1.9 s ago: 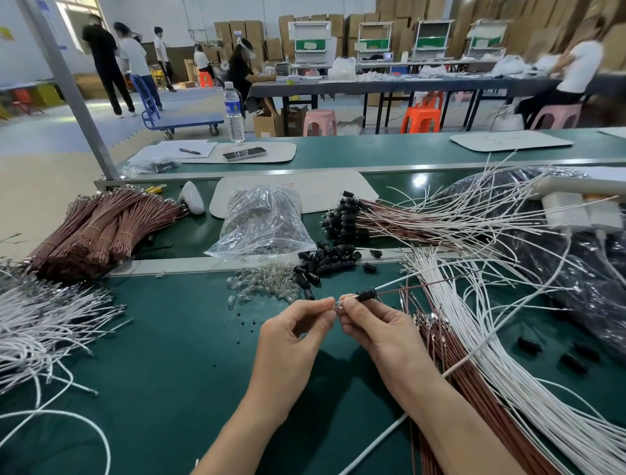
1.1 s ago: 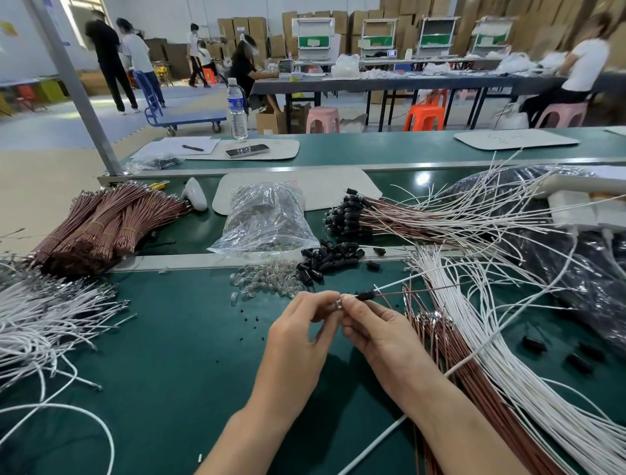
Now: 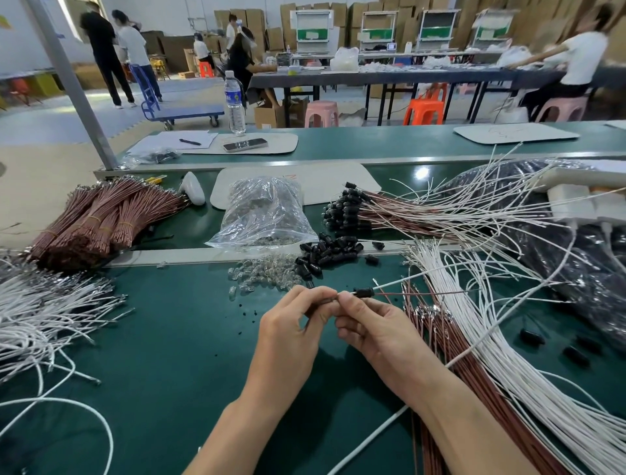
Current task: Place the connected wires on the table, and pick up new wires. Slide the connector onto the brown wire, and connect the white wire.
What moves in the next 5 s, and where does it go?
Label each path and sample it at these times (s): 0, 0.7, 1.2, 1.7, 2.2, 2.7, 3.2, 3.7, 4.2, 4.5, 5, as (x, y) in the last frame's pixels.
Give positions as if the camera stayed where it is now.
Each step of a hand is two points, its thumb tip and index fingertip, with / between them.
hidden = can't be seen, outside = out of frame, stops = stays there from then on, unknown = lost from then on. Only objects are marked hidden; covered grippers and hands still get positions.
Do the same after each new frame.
black connector with brown and white wires attached: (377, 290) (378, 290) (376, 290) (378, 288) (370, 280) (364, 282) (361, 286) (367, 285) (374, 295) stops
left hand: (335, 306)/(340, 295) (333, 309)/(333, 296) (337, 308)/(337, 299) (336, 311)/(334, 300) (329, 304)/(326, 299) (331, 305)/(329, 297) (327, 307)/(327, 296) (334, 301)/(331, 289) (333, 294)/(312, 308) (330, 293)/(310, 312) (326, 298)/(307, 325)
right hand: (340, 296)/(327, 303) (343, 295)/(335, 301) (341, 292)/(328, 301) (342, 292)/(330, 302) (363, 281)/(346, 279) (350, 286)/(332, 280) (345, 291)/(326, 288) (349, 289)/(343, 277) (339, 295)/(333, 287) (339, 297)/(334, 289) (344, 295)/(337, 294)

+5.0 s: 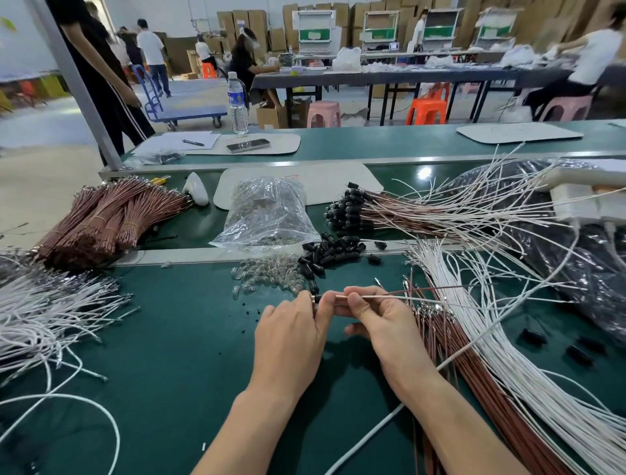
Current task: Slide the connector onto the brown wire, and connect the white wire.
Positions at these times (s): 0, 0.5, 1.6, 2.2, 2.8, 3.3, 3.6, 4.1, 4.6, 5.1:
black connector with brown and white wires attached: (377, 297) (378, 299) (379, 303) (382, 306) (383, 304) (380, 299) (379, 298) (345, 273) (423, 150) hidden
left hand: (330, 297)/(311, 324) (331, 294)/(312, 321) (322, 290)/(310, 313) (304, 295)/(304, 301) (308, 287)/(311, 300) (332, 292)/(316, 312) (327, 292)/(318, 313) (254, 268)/(260, 276) (350, 146)/(354, 160) (408, 314)/(374, 334)
right hand: (347, 295)/(341, 293) (346, 298)/(340, 296) (330, 296)/(316, 296) (323, 304)/(307, 314) (323, 296)/(306, 297) (337, 289)/(321, 297) (336, 289)/(319, 295) (385, 269)/(368, 266) (490, 135)/(471, 146) (468, 219)/(460, 207)

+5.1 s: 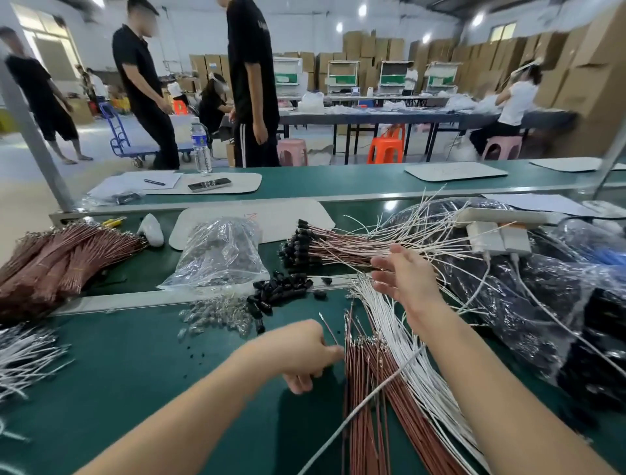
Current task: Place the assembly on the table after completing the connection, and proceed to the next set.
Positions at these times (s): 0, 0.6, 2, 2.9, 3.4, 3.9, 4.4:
brown wire with metal terminal: (344, 377) (354, 385) (235, 308) (242, 313) (249, 314) (286, 322) (311, 309)
black plastic connector sleeve: hidden hidden (309, 289) (308, 301) (300, 306) (271, 325) (275, 326)
left hand: (343, 347)/(314, 369) (354, 365)/(351, 384) (196, 316)/(200, 315) (200, 318)/(208, 315) (204, 318)/(213, 316) (255, 332)/(262, 328) (250, 332)/(252, 326)
right hand: (392, 257)/(387, 246) (394, 297)/(391, 278) (311, 290)/(309, 283) (310, 307)/(311, 294) (300, 315)/(302, 298) (273, 333)/(274, 316) (278, 331)/(276, 317)

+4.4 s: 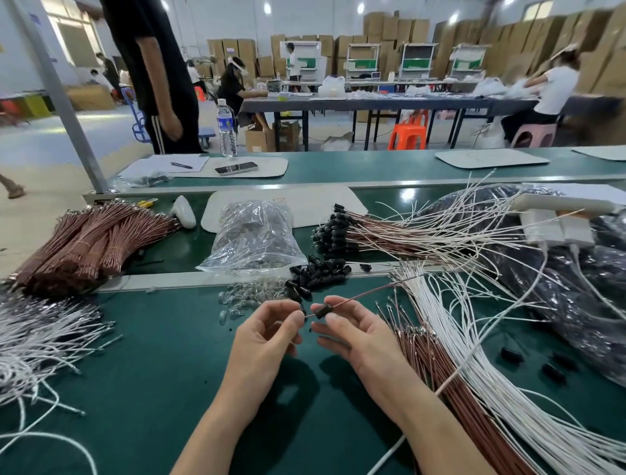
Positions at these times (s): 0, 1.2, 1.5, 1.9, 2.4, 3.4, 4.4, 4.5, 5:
brown wire with metal terminal: (362, 295) (487, 294) (504, 301) (502, 298) (527, 301) (521, 282) (393, 294) (390, 293) (400, 289)
black plastic connector sleeve: (323, 311) (452, 283) (466, 288) (466, 288) (490, 284) (490, 272) (357, 319) (356, 318) (370, 305)
white wire with metal terminal: hidden hidden hidden hidden hidden (427, 289) (282, 343) (285, 344) (288, 341)
left hand: (302, 317)/(302, 310) (307, 321)/(316, 321) (316, 325)/(326, 327) (391, 276)/(391, 272) (427, 298)/(453, 293) (386, 254)/(404, 255) (281, 350)/(279, 313) (316, 343)/(313, 310) (325, 328)/(329, 328)
right hand: (327, 316)/(324, 302) (459, 282)/(451, 265) (470, 288)/(469, 268) (470, 286)/(469, 268) (497, 286)/(493, 266) (492, 270)/(493, 252) (360, 309)/(348, 300) (359, 310)/(348, 299) (377, 297)/(364, 282)

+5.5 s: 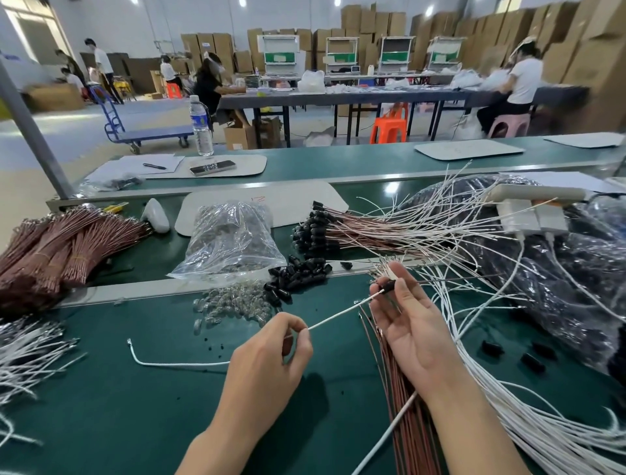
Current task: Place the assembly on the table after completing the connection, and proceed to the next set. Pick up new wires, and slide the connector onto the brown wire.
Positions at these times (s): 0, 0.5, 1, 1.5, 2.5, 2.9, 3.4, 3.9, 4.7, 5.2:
brown wire with metal terminal: (419, 276) (416, 279) (378, 290) (394, 296) (380, 302) (382, 301) (369, 308) (362, 309) (346, 301) (356, 300)
black plastic connector sleeve: (388, 286) (382, 288) (334, 307) (341, 303) (312, 324) (310, 324) (307, 323) (298, 319) (296, 316) (304, 322)
white wire with metal terminal: (279, 343) (279, 343) (269, 346) (275, 341) (274, 344) (280, 337) (325, 316) (384, 303) (380, 317) (389, 310)
left hand: (307, 336)/(304, 344) (305, 335)/(302, 342) (306, 331)/(306, 336) (306, 330)/(303, 334) (316, 330)/(314, 318) (310, 330)/(313, 315) (307, 325)/(306, 314) (297, 325)/(298, 311) (290, 322)/(298, 311) (303, 330)/(303, 316)
right hand: (394, 282)/(385, 264) (389, 285)/(379, 266) (343, 303)/(332, 292) (349, 296)/(340, 288) (321, 316)/(318, 312) (337, 303)/(328, 301) (424, 270)/(415, 274) (499, 274)/(489, 280) (301, 320)/(294, 330) (310, 318)/(302, 313)

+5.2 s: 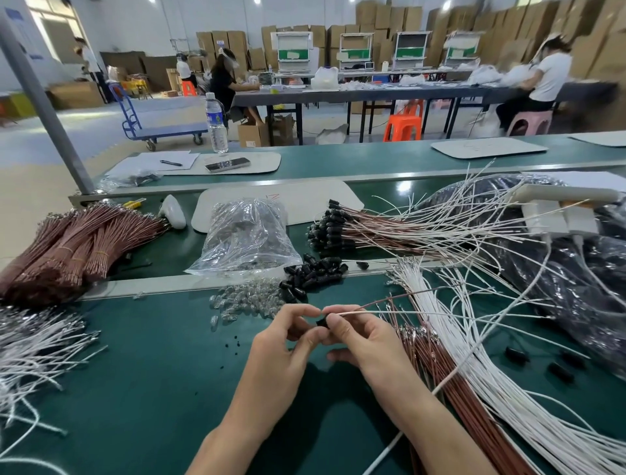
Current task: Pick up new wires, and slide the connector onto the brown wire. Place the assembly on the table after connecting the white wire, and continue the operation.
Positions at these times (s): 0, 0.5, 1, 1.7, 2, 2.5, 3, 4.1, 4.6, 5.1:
brown wire with metal terminal: (377, 302) (383, 299) (391, 306) (386, 306) (373, 300) (360, 295) (369, 298) (377, 314) (381, 310) (381, 305)
black plastic connector sleeve: (323, 322) (329, 321) (348, 311) (340, 312) (327, 307) (307, 301) (314, 309) (334, 315) (341, 319) (341, 319)
white wire with metal terminal: (411, 312) (412, 309) (410, 305) (403, 307) (383, 300) (371, 293) (381, 292) (396, 319) (401, 310) (401, 305)
left hand: (321, 330)/(322, 316) (323, 330)/(327, 316) (323, 324)/(319, 312) (314, 323)/(318, 333) (298, 312)/(303, 329) (277, 309)/(290, 325) (283, 311)/(295, 332) (303, 316)/(308, 331) (309, 319)/(311, 338) (310, 321)/(310, 344)
right hand: (330, 318)/(321, 313) (338, 309)/(331, 310) (340, 314)/(339, 304) (353, 300)/(336, 299) (371, 292)/(363, 295) (400, 286)/(396, 271) (461, 267)/(449, 266) (324, 319)/(316, 318) (321, 325)/(325, 309) (321, 328)/(328, 295)

